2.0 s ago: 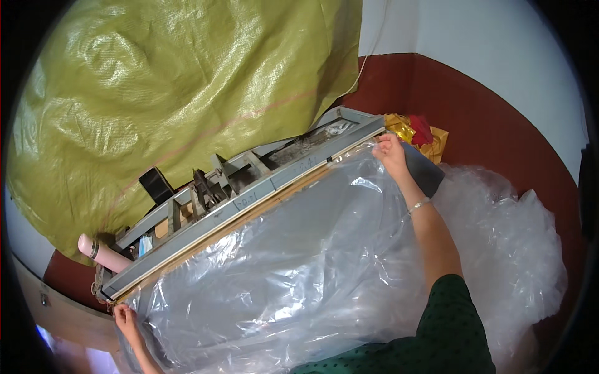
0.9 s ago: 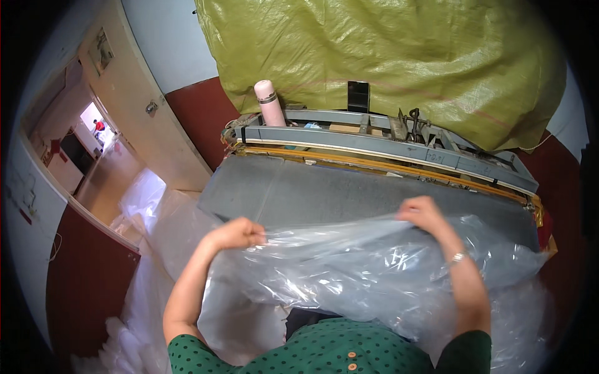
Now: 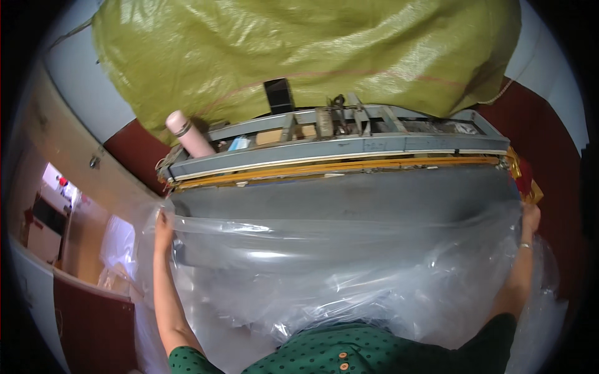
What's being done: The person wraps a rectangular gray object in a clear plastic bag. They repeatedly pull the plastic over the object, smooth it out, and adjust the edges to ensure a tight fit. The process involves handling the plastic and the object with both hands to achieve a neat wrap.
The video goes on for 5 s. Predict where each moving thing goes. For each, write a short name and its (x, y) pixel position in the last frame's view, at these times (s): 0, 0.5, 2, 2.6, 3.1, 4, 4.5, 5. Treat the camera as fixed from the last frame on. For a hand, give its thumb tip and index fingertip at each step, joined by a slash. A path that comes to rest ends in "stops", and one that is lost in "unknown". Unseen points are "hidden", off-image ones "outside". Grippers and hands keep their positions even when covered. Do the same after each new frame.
large clear plastic sheet: (342, 271) (388, 277) (297, 266) (302, 267) (312, 269) (323, 277) (298, 268) (335, 249)
left hand: (166, 218)/(161, 210) (272, 231)/(276, 228) (409, 311)/(418, 309) (351, 335)/(375, 322) (350, 305)/(348, 305) (182, 287)/(195, 278) (118, 261)/(124, 273) (226, 252)/(223, 236)
right hand: (526, 205)/(529, 208) (520, 207)/(520, 212) (502, 185)/(502, 188) (503, 181)/(503, 184) (503, 179)/(503, 182) (512, 182)/(512, 184) unknown

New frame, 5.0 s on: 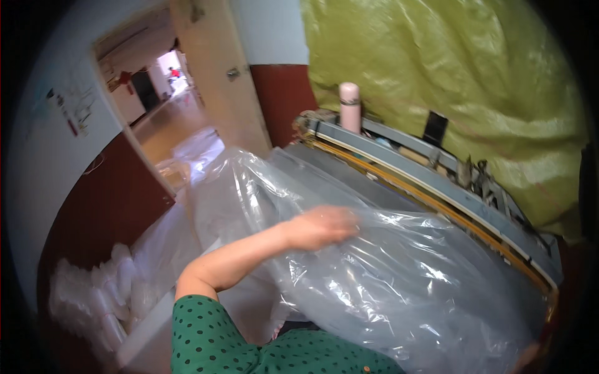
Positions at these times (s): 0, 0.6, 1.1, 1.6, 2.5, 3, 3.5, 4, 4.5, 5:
large clear plastic sheet: (384, 280) (385, 294) (388, 292) (435, 284) (454, 273) (420, 289) (435, 273) (374, 328) (418, 309) (424, 272)
left hand: (324, 219)/(331, 205) (332, 201)/(330, 195) (347, 188)/(344, 186) (278, 109)/(277, 110) (249, 98)/(253, 98) (306, 157)/(304, 160) (309, 144)/(309, 147) (253, 240)/(252, 240) (263, 168)/(264, 170) (304, 148)/(303, 152)

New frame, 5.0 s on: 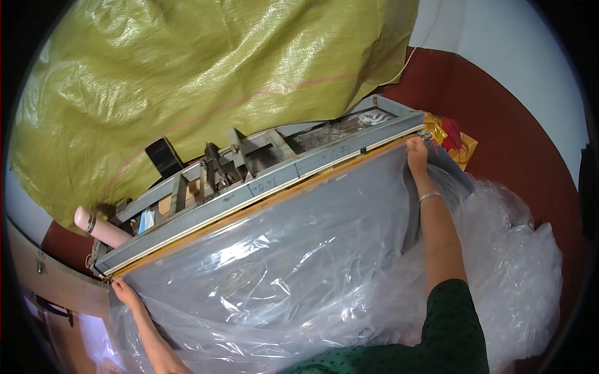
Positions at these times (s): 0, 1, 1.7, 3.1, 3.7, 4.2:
large clear plastic sheet: (285, 271) (278, 286) (215, 337) (228, 330) (335, 294) (357, 303)
left hand: (118, 277)/(121, 280) (115, 274)/(116, 273) (121, 343)/(117, 341) (89, 323)/(83, 322) (161, 286)/(158, 278) (405, 271)/(404, 252)
right hand: (410, 140)/(411, 143) (410, 137)/(412, 137) (168, 274)/(157, 255) (453, 155)/(457, 156) (455, 167)/(457, 171) (454, 169)/(456, 171)

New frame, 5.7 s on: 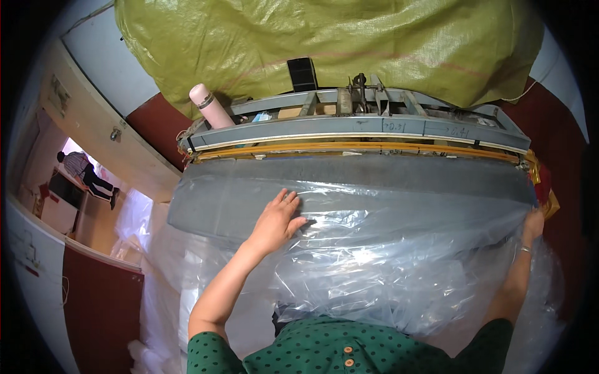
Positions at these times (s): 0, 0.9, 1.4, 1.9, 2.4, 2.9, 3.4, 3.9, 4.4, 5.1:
large clear plastic sheet: (370, 257) (370, 239) (372, 223) (366, 227) (375, 236) (330, 258) (340, 255) (352, 263) (382, 266) (432, 273)
left hand: (301, 219)/(298, 199) (221, 161)/(222, 164) (227, 151)/(228, 156) (219, 156)/(219, 155) (251, 175)/(250, 179) (233, 215)/(225, 216) (257, 192)/(244, 179) (244, 263)/(240, 254) (262, 178)/(265, 177) (385, 304)/(384, 290)
right hand: (536, 207)/(537, 210) (513, 171)/(514, 171) (498, 156)/(500, 161) (502, 161)/(505, 161) (538, 178)/(540, 173) (250, 194)/(244, 181) (270, 178)/(266, 183) (525, 194)/(524, 198) (532, 210)/(532, 212) (529, 203)/(530, 207)

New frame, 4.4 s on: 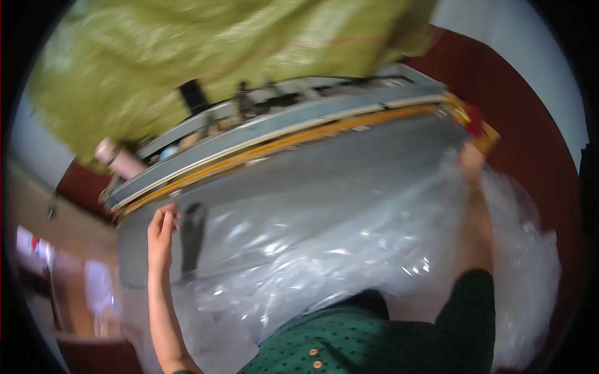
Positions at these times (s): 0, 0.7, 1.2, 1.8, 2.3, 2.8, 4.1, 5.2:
large clear plastic sheet: (332, 252) (375, 249) (312, 257) (284, 283) (305, 266) (312, 265) (315, 247) (292, 227)
left hand: (174, 221)/(178, 217) (303, 326)/(300, 308) (157, 291)/(162, 294) (88, 309)/(96, 297) (200, 283)/(187, 259) (200, 257)/(200, 250) (177, 214)/(177, 215) (143, 207)/(142, 207)
right hand: (466, 146)/(466, 147) (459, 141)/(461, 144) (461, 141)/(463, 144) (466, 141)/(468, 144) (463, 138)/(465, 144) (466, 140)/(469, 141) (477, 133)/(484, 136) (434, 109)/(436, 108)

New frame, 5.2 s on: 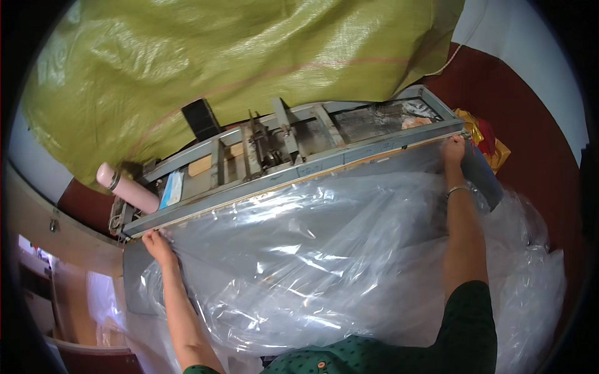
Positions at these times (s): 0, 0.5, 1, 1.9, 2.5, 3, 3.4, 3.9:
large clear plastic sheet: (314, 262) (278, 283) (309, 288) (296, 298) (313, 281) (326, 296) (327, 296) (317, 268)
left hand: (154, 230)/(153, 229) (135, 280)/(132, 280) (208, 332)/(207, 325) (168, 294)/(166, 285) (190, 235)/(190, 233) (211, 249)/(205, 251) (213, 248)/(209, 241) (160, 228)/(164, 229)
right hand: (456, 135)/(458, 134) (265, 205)/(269, 199) (409, 194)/(415, 195) (437, 182)/(443, 187) (437, 188)/(442, 192) (470, 219)/(473, 224) (475, 207)/(477, 212) (436, 142)/(435, 145)

